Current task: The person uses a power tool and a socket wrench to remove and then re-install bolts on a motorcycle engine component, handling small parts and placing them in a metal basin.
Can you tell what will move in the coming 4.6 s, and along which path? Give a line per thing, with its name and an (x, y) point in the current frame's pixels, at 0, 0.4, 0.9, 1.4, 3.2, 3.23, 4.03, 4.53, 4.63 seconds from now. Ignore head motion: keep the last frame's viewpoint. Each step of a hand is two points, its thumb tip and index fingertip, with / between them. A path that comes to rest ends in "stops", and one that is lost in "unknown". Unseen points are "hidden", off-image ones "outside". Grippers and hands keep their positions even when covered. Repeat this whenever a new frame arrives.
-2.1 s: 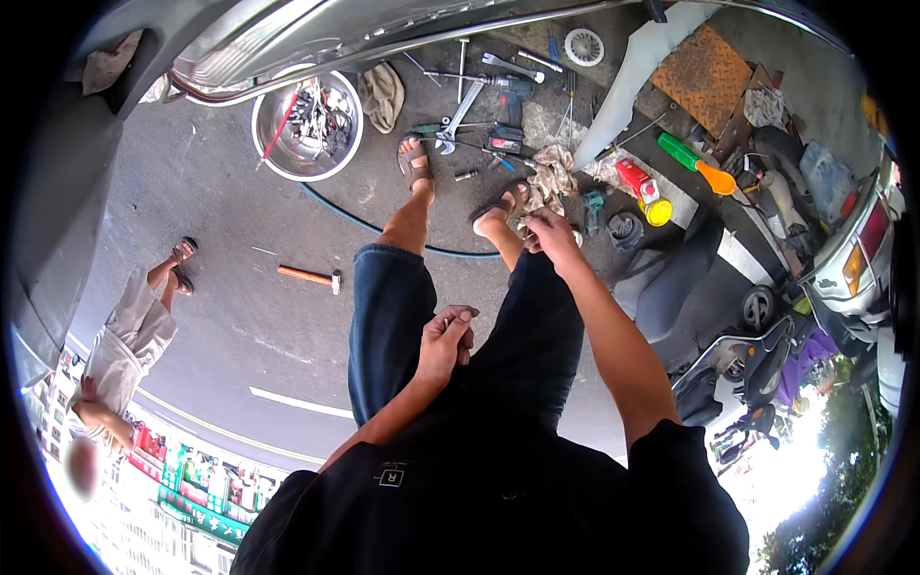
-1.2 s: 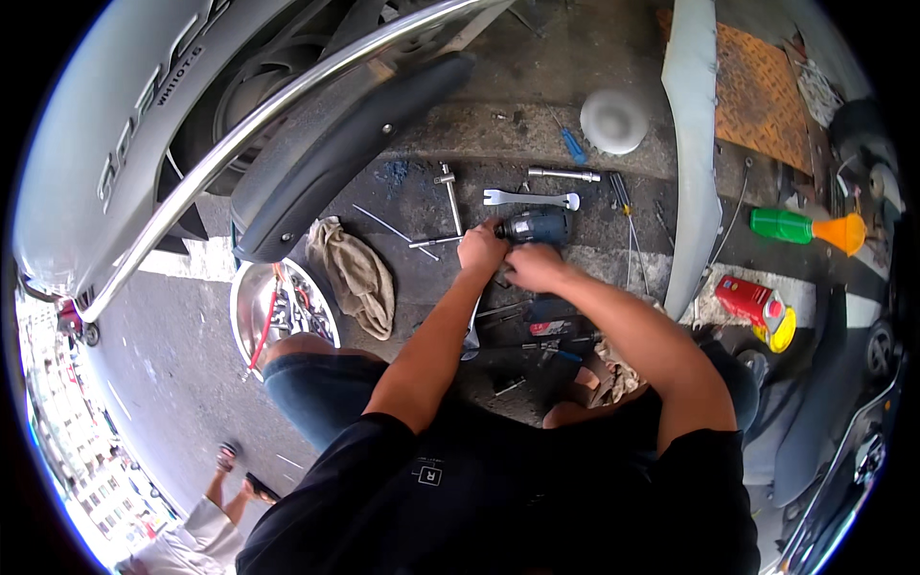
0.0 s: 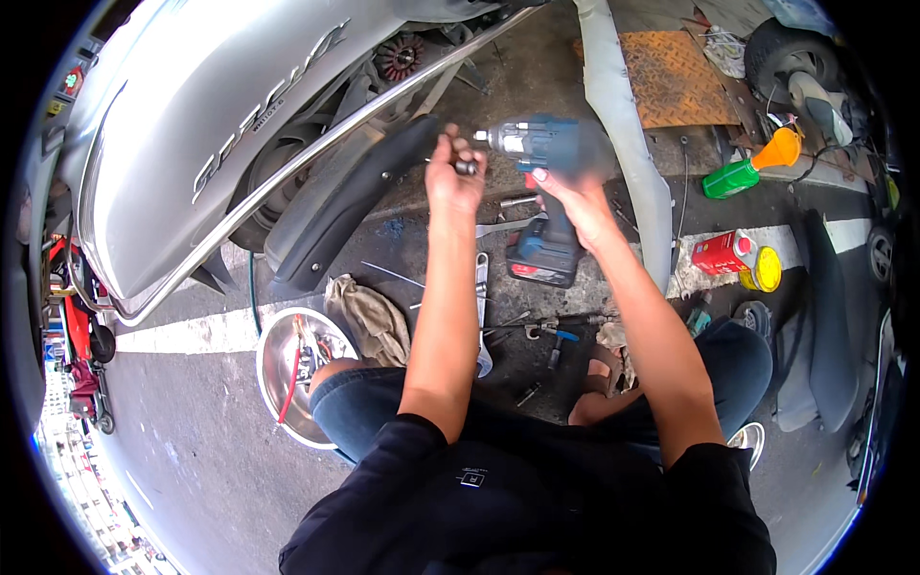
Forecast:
blue cordless impact wrench: (551, 194) (479, 210) (477, 193) (472, 158) (436, 115) (434, 116) (438, 116) stops
short steel socket: (466, 167) (390, 161) hidden hidden hidden hidden hidden hidden hidden
left hand: (441, 140)/(454, 134) (378, 128)/(392, 117) (417, 98)/(430, 89) (433, 90)/(450, 91) (418, 71)/(421, 78) (418, 72)/(420, 78) (415, 74)/(417, 80) (408, 74)/(414, 77) (404, 73)/(410, 76)
right hand: (535, 176)/(538, 161) (465, 208)/(466, 189) (462, 196)/(464, 177) (459, 165)/(465, 147) (437, 122)/(446, 103) (437, 123)/(446, 103) (438, 121)/(447, 105) stops

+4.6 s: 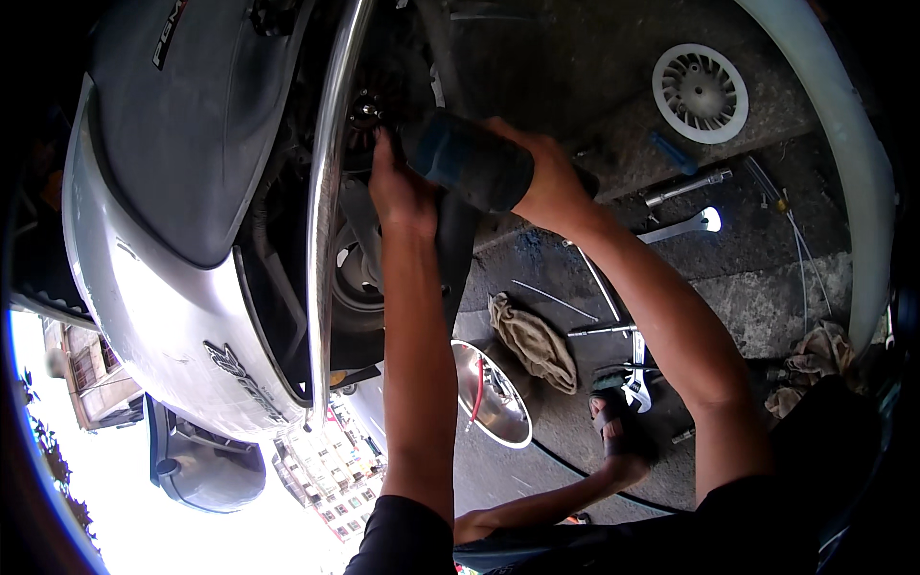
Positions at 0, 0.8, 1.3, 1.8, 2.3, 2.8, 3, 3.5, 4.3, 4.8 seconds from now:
blue cordless impact wrench: (471, 162) (484, 149) (455, 122) (442, 118) (444, 126) (470, 111) (463, 115) (474, 122) (507, 163) (431, 168)
left hand: (383, 126)/(403, 108) (379, 121)/(396, 99) (368, 102)/(398, 82) (374, 107)/(401, 80) (370, 108)/(396, 80) (384, 107)/(408, 82) (387, 105)/(407, 83) (379, 106)/(398, 82) (367, 143)/(378, 127) (352, 131)/(379, 116)
right hand: (474, 174)/(477, 140) (480, 171)/(484, 122) (458, 153)/(460, 102) (479, 124)/(441, 65) (454, 147)/(455, 101) (462, 153)/(465, 106) (458, 157)/(464, 113) (471, 151)/(472, 102) (502, 209)/(502, 156) (442, 180)/(437, 133)

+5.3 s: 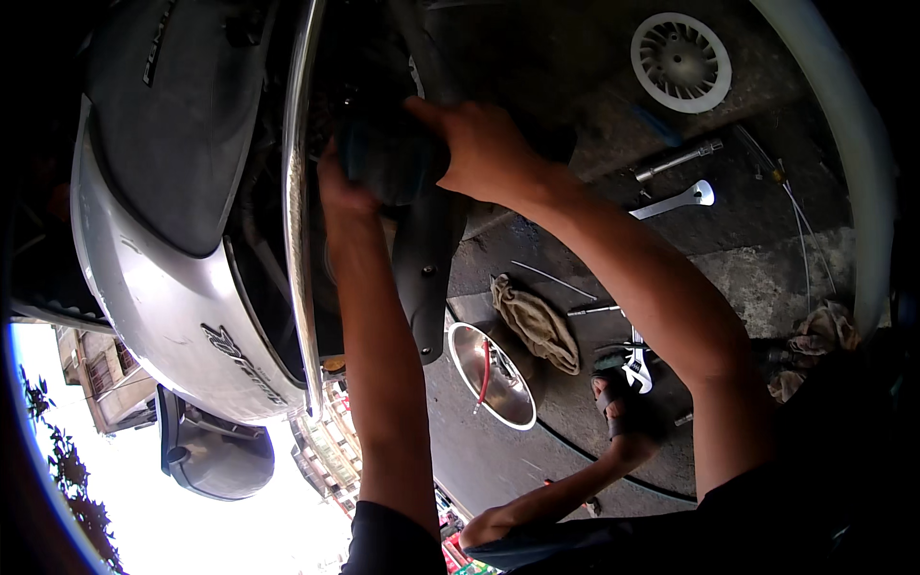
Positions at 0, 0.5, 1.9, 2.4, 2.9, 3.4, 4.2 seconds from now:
blue cordless impact wrench: (394, 155) (400, 140) (513, 128) (681, 215) (731, 265) (731, 249) (731, 249)
long socket extension bar: (594, 310) (594, 310) (594, 310) (594, 310) (606, 306) (610, 278) (587, 278)
thin metal pick: hidden hidden hidden hidden hidden (812, 189) (736, 239)
left hand: (339, 132)/(361, 112) (345, 122)/(372, 100) (352, 98)/(363, 92) (542, 350)/(541, 344) (621, 306)/(622, 299) (598, 278)/(592, 267) (513, 325)/(498, 324)
right hand: (422, 160)/(405, 111) (439, 147)/(408, 99) (506, 152)/(508, 112) (655, 146)/(644, 142) (709, 222)/(712, 223) (836, 239)/(839, 222) (734, 250)/(727, 230)

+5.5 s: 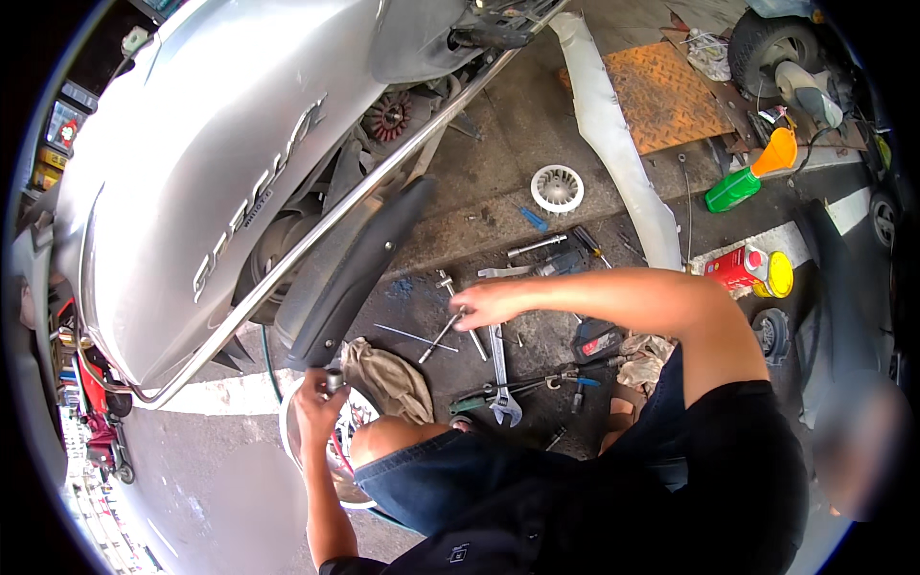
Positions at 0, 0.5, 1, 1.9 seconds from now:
short steel socket: (333, 382) (373, 286) (492, 170) (483, 134)
left hand: (344, 387)/(329, 377) (395, 294)/(377, 272) (55, 183)/(44, 181) (90, 152)/(80, 142)
right hand: (465, 329)/(463, 311) (394, 280)/(399, 294) (492, 179)/(500, 167) outside

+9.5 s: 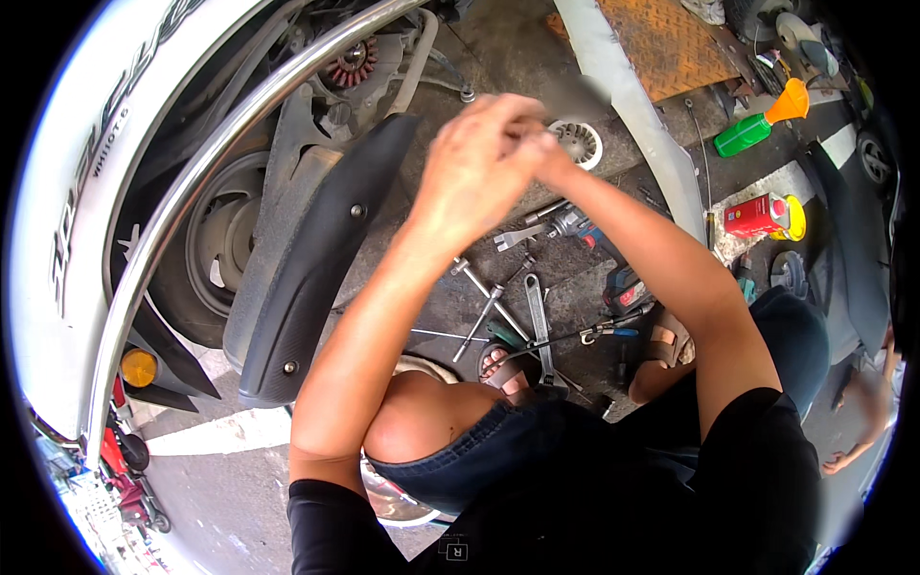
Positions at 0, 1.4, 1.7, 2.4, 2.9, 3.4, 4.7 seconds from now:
thin metal pick: hidden hidden hidden (384, 50) (378, 52) (385, 48) (452, 223)
left hand: (545, 140)/(536, 112) (331, 112)/(323, 122) (334, 110)/(327, 119) (329, 110)/(327, 120) (327, 112)/(325, 121) (327, 111)/(324, 117) (347, 93)/(336, 101)
right hand: (493, 133)/(493, 136) (405, 74)/(408, 68) (392, 71)/(395, 64) (393, 69)/(392, 69) (388, 71)/(385, 66) (390, 70)/(391, 68) (469, 220)/(469, 230)

